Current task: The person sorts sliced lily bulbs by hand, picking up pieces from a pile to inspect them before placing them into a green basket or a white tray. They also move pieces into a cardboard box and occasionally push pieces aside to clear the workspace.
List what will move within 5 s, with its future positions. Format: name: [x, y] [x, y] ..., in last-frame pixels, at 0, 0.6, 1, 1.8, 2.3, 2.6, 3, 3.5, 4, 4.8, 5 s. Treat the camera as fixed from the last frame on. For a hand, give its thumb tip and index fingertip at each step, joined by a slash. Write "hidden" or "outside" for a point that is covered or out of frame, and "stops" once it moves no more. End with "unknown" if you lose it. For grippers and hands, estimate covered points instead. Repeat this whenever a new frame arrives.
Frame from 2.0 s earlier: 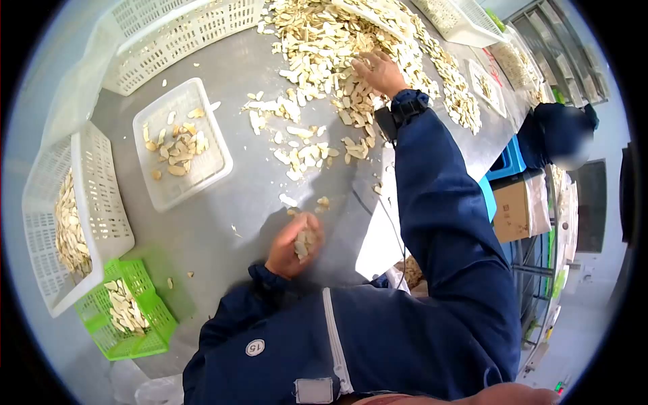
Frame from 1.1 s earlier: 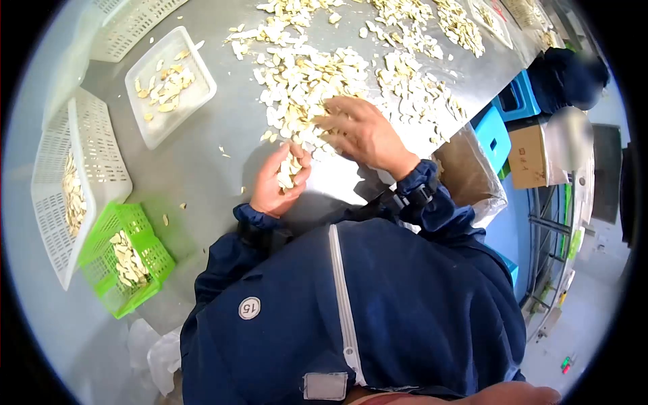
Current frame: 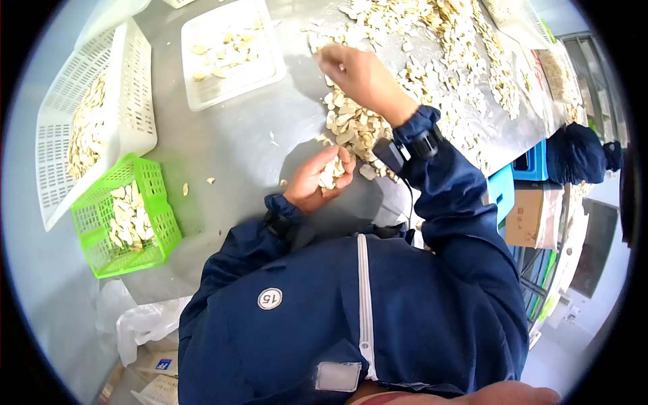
handful of lily bulb slices: [331, 172] [330, 174] [295, 181] [299, 186] [319, 191] [315, 193] [311, 195] [308, 199] [311, 198] [330, 193] [323, 194]
pile of lily bulb slices: [356, 113] [381, 94] [383, 105] [384, 105] [394, 115] [394, 115] [389, 109] [394, 110] stops
left hand: [331, 147]/[343, 159] [332, 148]/[343, 161] [291, 156]/[305, 165] [295, 160]/[308, 170] [314, 162]/[332, 171] [307, 165]/[322, 176] [307, 168]/[323, 181] [301, 172]/[319, 182] [308, 170]/[323, 186] [325, 162]/[343, 175] [322, 167]/[334, 181]
right hand: [322, 63]/[321, 60] [360, 129]/[350, 119] [356, 135]/[357, 127] [344, 150]/[343, 140] [362, 165]/[359, 159] [378, 156]/[372, 144] [378, 151]/[381, 142] [343, 145]/[338, 136] [366, 134]/[366, 128] [369, 176]/[365, 155] [372, 179]/[373, 165]

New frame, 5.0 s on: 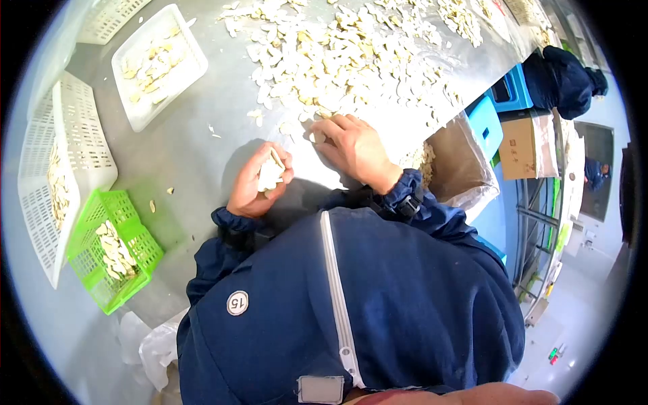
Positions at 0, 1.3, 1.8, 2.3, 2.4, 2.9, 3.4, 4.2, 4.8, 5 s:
handful of lily bulb slices: [270, 172] hidden [283, 154] [293, 154] [296, 154] [291, 155] [291, 156] [332, 146] stops
white lily bulb slice: hidden hidden [373, 99] [332, 117] hidden hidden hidden hidden hidden hidden
right hand: [321, 141]/[318, 127] [393, 89]/[389, 80] [379, 96]/[382, 91] [345, 117]/[336, 109] [347, 112]/[341, 96] [390, 90]/[382, 82] [388, 95]/[386, 87] [379, 106]/[381, 101] [385, 135]/[380, 121] [350, 137]/[343, 122]

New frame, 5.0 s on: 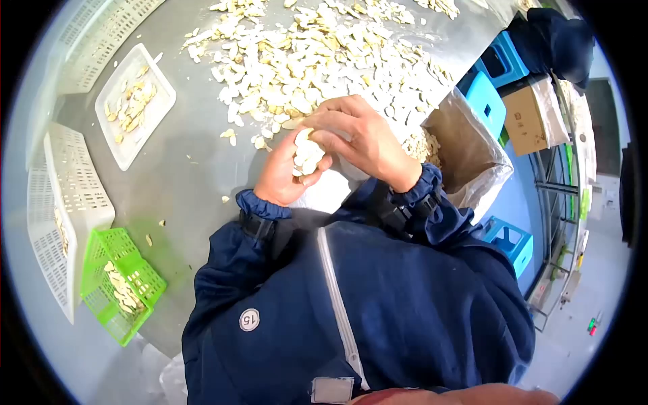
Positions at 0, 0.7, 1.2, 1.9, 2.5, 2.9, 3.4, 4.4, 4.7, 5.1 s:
handful of lily bulb slices: [308, 153] [311, 157] [315, 163] [315, 163] [315, 163] [314, 163] [312, 166] [315, 162] [311, 164] [317, 167]
pile of lily bulb slices: [310, 69] [310, 69] [310, 69] [310, 69] [310, 69] [310, 69] [310, 69] [310, 69] [301, 61] [295, 60]
left hand: [296, 123]/[318, 133] [305, 125]/[323, 139] [318, 136]/[329, 147] [319, 136]/[329, 148] [318, 135]/[329, 150] [318, 133]/[330, 150] [312, 133]/[325, 148] [312, 127]/[332, 147] [310, 129]/[326, 147] [326, 143]/[335, 158]
right hand: [321, 136]/[309, 122] [382, 124]/[385, 102] [354, 113]/[356, 94] [345, 103]/[343, 92] [335, 106]/[334, 95] [342, 97]/[342, 88] [319, 145]/[308, 125] [336, 111]/[337, 99] [298, 112]/[288, 101] [329, 102]/[318, 91]

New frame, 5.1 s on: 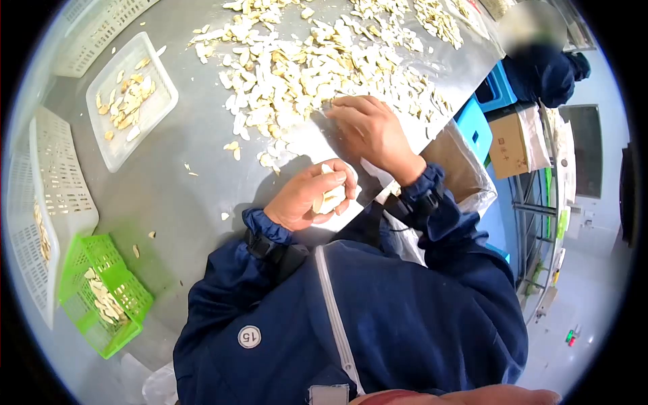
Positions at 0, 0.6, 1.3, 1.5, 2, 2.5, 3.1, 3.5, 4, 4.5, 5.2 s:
pile of lily bulb slices: [314, 78] [314, 74] [322, 80] stops
left hand: [342, 171]/[349, 185] [346, 173]/[349, 187] [342, 169]/[348, 187] [325, 149]/[347, 185] [329, 155]/[343, 178] [337, 160]/[346, 184] [334, 163]/[343, 187] [337, 165]/[346, 190] stops
right hand: [343, 126]/[334, 114] [301, 92]/[289, 81] [320, 114]/[313, 107] [372, 100]/[368, 93] [343, 109]/[337, 101] [332, 140]/[327, 130] [380, 115]/[379, 107] [403, 121]/[400, 113] [396, 143]/[400, 121] [397, 136]/[400, 123] [406, 125]/[408, 113]

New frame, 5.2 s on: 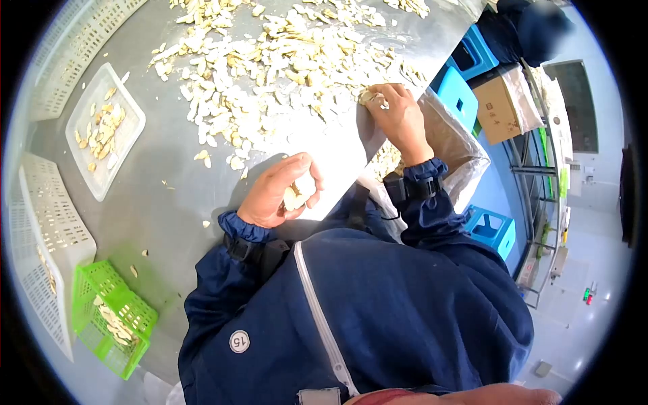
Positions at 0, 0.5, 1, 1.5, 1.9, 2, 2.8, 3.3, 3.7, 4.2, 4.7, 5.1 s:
handful of lily bulb slices: [298, 191] [299, 191] [298, 194] [296, 192] [295, 194] [296, 194] [295, 192] [291, 191] [292, 192] [293, 199] stops
pile of lily bulb slices: [294, 74] [294, 74] [294, 74] [294, 74] [294, 74] [294, 74] [294, 74] [277, 67] [266, 67] [266, 67] [266, 66] [282, 70]
white lily bulb slice: hidden hidden hidden [313, 108] [293, 105] [293, 104] [299, 112] hidden hidden hidden hidden hidden
left hand: [302, 158]/[314, 182] [303, 157]/[317, 181] [303, 159]/[316, 183] [301, 158]/[318, 178] [303, 160]/[318, 181] [301, 159]/[318, 181] [300, 155]/[317, 178] [294, 160]/[313, 173] [298, 158]/[314, 173] [302, 161]/[319, 182] [309, 178]/[322, 194] [311, 174]/[321, 190]
right hand: [373, 102]/[374, 89] [386, 106]/[378, 96] [365, 103]/[361, 92] [318, 114]/[315, 107] [300, 111]/[295, 98] [302, 110]/[296, 97] [306, 100]/[304, 99] [260, 119]/[244, 106] [292, 101]/[290, 94] [278, 112]/[280, 105] [238, 128]/[217, 104] [295, 65]/[278, 53]

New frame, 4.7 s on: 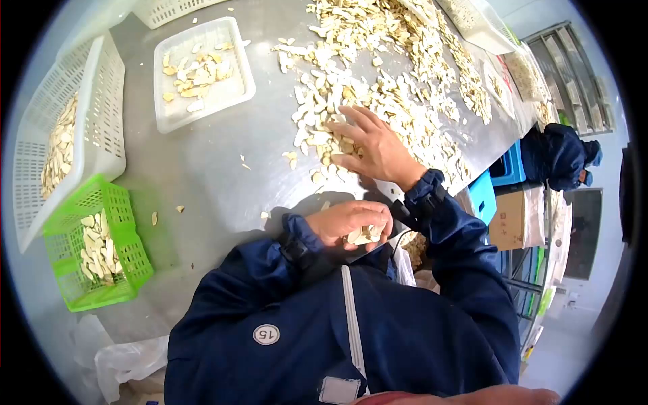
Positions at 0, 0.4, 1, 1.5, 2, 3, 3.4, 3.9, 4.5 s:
handful of lily bulb slices: [364, 234] [365, 231] [364, 216] stops
oval lily bulb slice: hidden hidden hidden hidden [389, 137] [401, 161] [402, 159] [398, 159] [395, 163]
left hand: [386, 217]/[387, 234] [386, 215]/[387, 230] [378, 188]/[386, 210] [372, 183]/[381, 197] [373, 186]/[379, 200] stops
right hand: [340, 152]/[335, 123] [400, 127]/[392, 111] [391, 158]/[392, 150] [364, 129]/[367, 117] [391, 147]/[386, 129] [404, 163]/[394, 155] stops

